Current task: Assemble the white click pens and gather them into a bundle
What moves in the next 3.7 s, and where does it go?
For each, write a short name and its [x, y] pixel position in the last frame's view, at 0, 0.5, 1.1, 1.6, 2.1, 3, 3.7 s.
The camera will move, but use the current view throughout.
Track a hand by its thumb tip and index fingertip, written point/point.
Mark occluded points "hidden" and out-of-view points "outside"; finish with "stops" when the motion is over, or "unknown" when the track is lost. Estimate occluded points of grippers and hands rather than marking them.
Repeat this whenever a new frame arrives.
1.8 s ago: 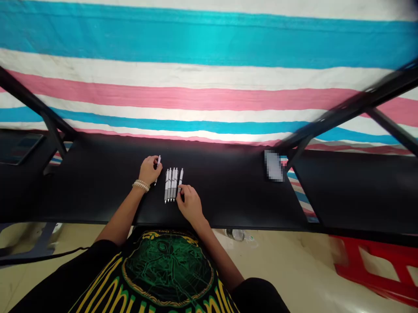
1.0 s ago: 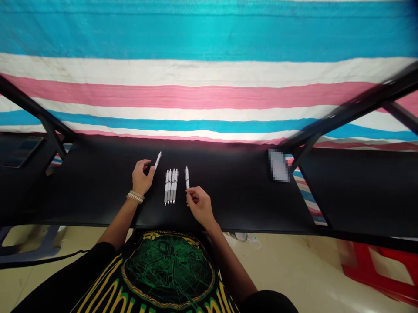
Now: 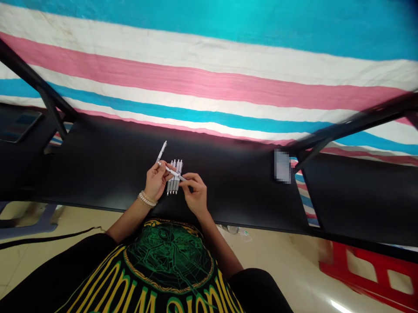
white click pen: [174, 174] [175, 173] [173, 172] [166, 168] [177, 178] [175, 177] [174, 180]
left hand: [164, 163]/[166, 165] [165, 163]/[166, 165] [164, 162]/[166, 165] [156, 158]/[158, 160] [169, 166]/[170, 169] stops
right hand: [182, 181]/[180, 178] [181, 182]/[180, 180] [183, 181]/[177, 173] [191, 184]/[186, 177] [183, 184]/[181, 175] [186, 183]/[188, 178] [181, 187]/[181, 183]

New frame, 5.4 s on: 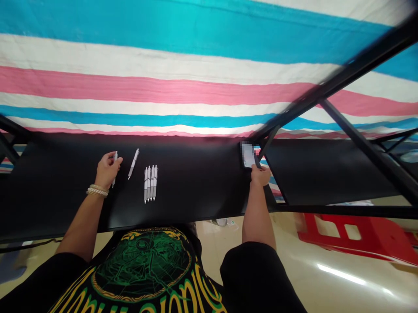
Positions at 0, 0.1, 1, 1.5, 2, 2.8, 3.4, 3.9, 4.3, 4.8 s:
white click pen: [133, 163] [133, 163] [131, 155] [130, 151] [126, 146] [124, 154] stops
white click pen: [115, 167] [115, 165] [129, 159] [128, 149] [124, 145] [122, 151] stops
white click pen: [155, 183] [155, 183] [155, 183] [155, 183] [155, 183] [162, 176] [154, 168] [151, 159] stops
left hand: [123, 159]/[117, 154] [125, 159]/[119, 152] [133, 162]/[128, 149] [133, 151]/[129, 140] [130, 147]/[127, 136] [159, 174]/[162, 166] [148, 160]/[151, 158] [142, 152]/[144, 154] stops
right hand: [253, 166]/[259, 167] [254, 165]/[259, 167] [248, 161]/[259, 164] [242, 167]/[254, 170] [162, 188]/[164, 178] [163, 188]/[159, 187] [159, 178]/[159, 176] [160, 163]/[157, 163] [162, 164]/[160, 162] [162, 164]/[160, 161]

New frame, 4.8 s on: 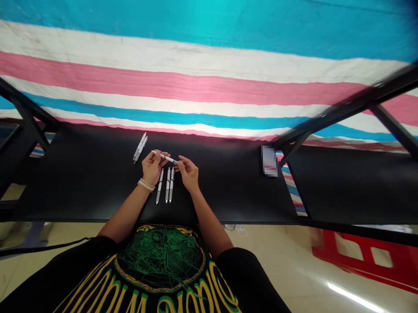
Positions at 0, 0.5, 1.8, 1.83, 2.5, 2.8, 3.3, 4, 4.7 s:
white click pen: [167, 158] [166, 158] [166, 155] [165, 155] [173, 151] [173, 152] [171, 150] stops
left hand: [159, 153]/[161, 153] [158, 151]/[159, 153] [155, 147]/[157, 149] [155, 146]/[158, 148] [162, 142]/[165, 143] [161, 142]/[164, 143] stops
right hand: [179, 163]/[176, 160] [175, 166]/[175, 160] [185, 161]/[181, 158] [185, 161]/[181, 158] [186, 156]/[182, 154] [185, 156]/[181, 153] [183, 156]/[178, 153] [179, 157]/[178, 153] [178, 155]/[178, 151]

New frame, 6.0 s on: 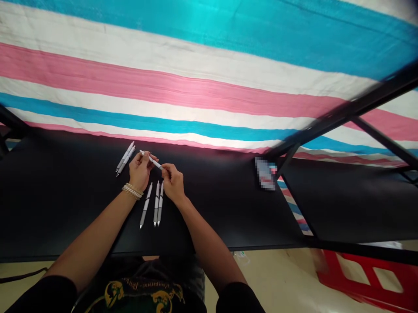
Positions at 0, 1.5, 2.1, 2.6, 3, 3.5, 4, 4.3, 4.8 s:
white click pen: [155, 163] [142, 171] [125, 160] [127, 154] [126, 151] [118, 157] hidden hidden hidden
white click pen: [161, 203] [161, 203] [161, 203] [161, 203] [164, 199] [159, 185] [153, 163] stops
left hand: [148, 151]/[150, 154] [129, 152]/[137, 159] [112, 146]/[117, 150] [134, 157]/[130, 145] [131, 157]/[128, 147] [162, 166]/[164, 171] [141, 148]/[145, 152] [141, 148]/[144, 152] [137, 146]/[141, 150]
right hand: [164, 169]/[161, 167] [162, 168]/[160, 173] [161, 168]/[161, 174] [158, 177]/[160, 176] [163, 189]/[161, 189] [157, 176]/[161, 171] [161, 169]/[157, 172] [163, 167]/[164, 159] [160, 171]/[160, 167]

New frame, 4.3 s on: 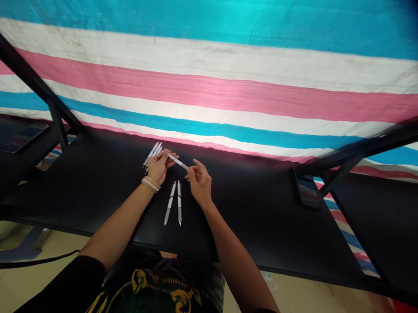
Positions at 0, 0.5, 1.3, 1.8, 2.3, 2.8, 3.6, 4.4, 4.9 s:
white click pen: [179, 163] [179, 163] [173, 158] [178, 162] [182, 165] [182, 164] [181, 164] [175, 166] [162, 171]
left hand: [169, 149]/[171, 153] [166, 147]/[169, 151] [160, 145]/[164, 149] [169, 148]/[172, 152] [172, 150]/[174, 154] [171, 149]/[172, 153] [170, 149]/[171, 153] [165, 146]/[168, 150] [149, 142]/[161, 151]
right hand: [189, 169]/[190, 161] [185, 172]/[186, 169] [195, 169]/[189, 163] [191, 172]/[187, 162] [193, 172]/[192, 166] [192, 171]/[195, 163] [188, 174]/[196, 163] [185, 172]/[194, 163] [190, 171]/[193, 167]

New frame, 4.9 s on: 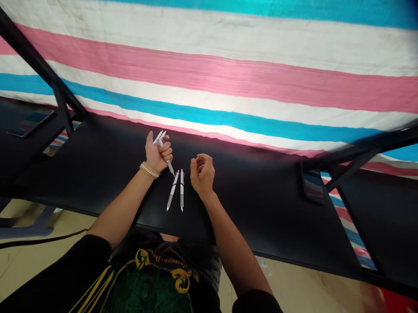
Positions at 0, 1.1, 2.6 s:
white click pen: [167, 159] [161, 156] [161, 139]
white click pen: [182, 190] [182, 190] [184, 179]
left hand: [153, 130]/[166, 139] [151, 133]/[157, 135] [166, 145]/[162, 131]
right hand: [194, 160]/[197, 156] [193, 161]/[195, 158] [184, 182]/[179, 179]

